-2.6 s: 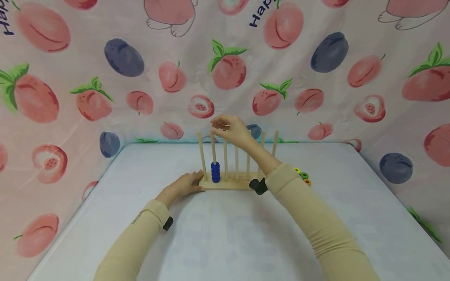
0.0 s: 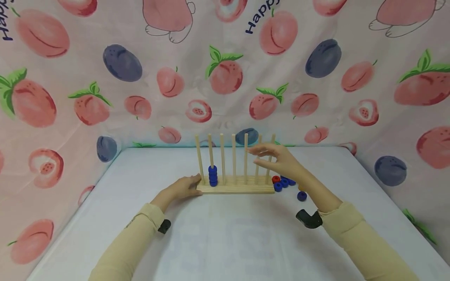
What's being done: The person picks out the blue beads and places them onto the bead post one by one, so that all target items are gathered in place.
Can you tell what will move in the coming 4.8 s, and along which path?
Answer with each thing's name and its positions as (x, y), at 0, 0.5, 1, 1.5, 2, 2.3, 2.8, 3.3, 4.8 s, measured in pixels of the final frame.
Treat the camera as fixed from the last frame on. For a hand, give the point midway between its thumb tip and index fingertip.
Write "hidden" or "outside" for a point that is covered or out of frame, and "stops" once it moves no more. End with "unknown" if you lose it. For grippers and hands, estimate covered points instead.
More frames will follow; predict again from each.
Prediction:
right hand: (253, 156) (262, 163) (272, 170) (277, 176) (279, 183) (280, 185) (281, 186) (280, 187) (280, 191)

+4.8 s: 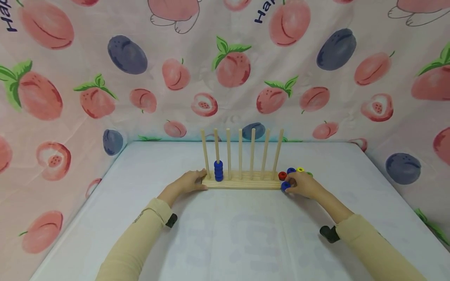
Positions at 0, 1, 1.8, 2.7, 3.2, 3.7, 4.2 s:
blue bead: (285, 187) (276, 181) (269, 185) (256, 180) (248, 176) (237, 171) (230, 169)
right hand: (286, 188) (277, 182) (269, 186) (256, 181) (248, 177) (239, 172) (230, 169)

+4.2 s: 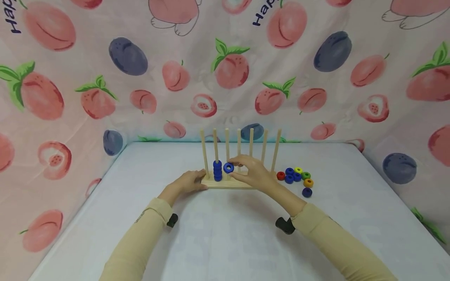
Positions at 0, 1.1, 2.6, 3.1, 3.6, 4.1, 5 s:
blue bead: (229, 168) (219, 152) (214, 127) (214, 127) (214, 129) (217, 159) (217, 159)
right hand: (229, 169) (220, 153) (215, 127) (214, 126) (214, 129) (214, 130) (219, 132)

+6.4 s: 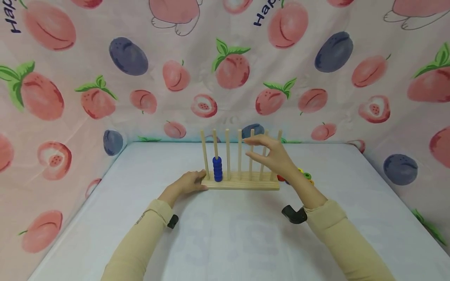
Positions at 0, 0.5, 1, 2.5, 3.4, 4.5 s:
right hand: (247, 148) (260, 157) (269, 170) (300, 175) stops

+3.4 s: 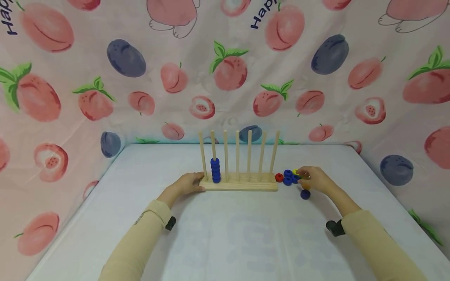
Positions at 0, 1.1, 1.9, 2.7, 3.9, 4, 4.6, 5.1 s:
blue bead: (295, 179) (294, 179) (295, 178) (294, 174) (279, 178) (278, 178) (266, 178) (254, 176)
right hand: (298, 178) (296, 179) (296, 178) (293, 175) (280, 177) (278, 178) (267, 178) (254, 177)

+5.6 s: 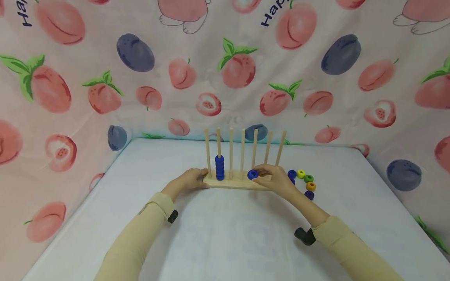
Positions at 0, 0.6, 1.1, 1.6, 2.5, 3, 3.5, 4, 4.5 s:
blue bead: (252, 175) (249, 173) (243, 168) (233, 164) (227, 151) (223, 141) (220, 132) (220, 125) (218, 125)
right hand: (254, 175) (250, 173) (244, 169) (235, 164) (228, 152) (223, 142) (221, 132) (220, 126) (219, 125)

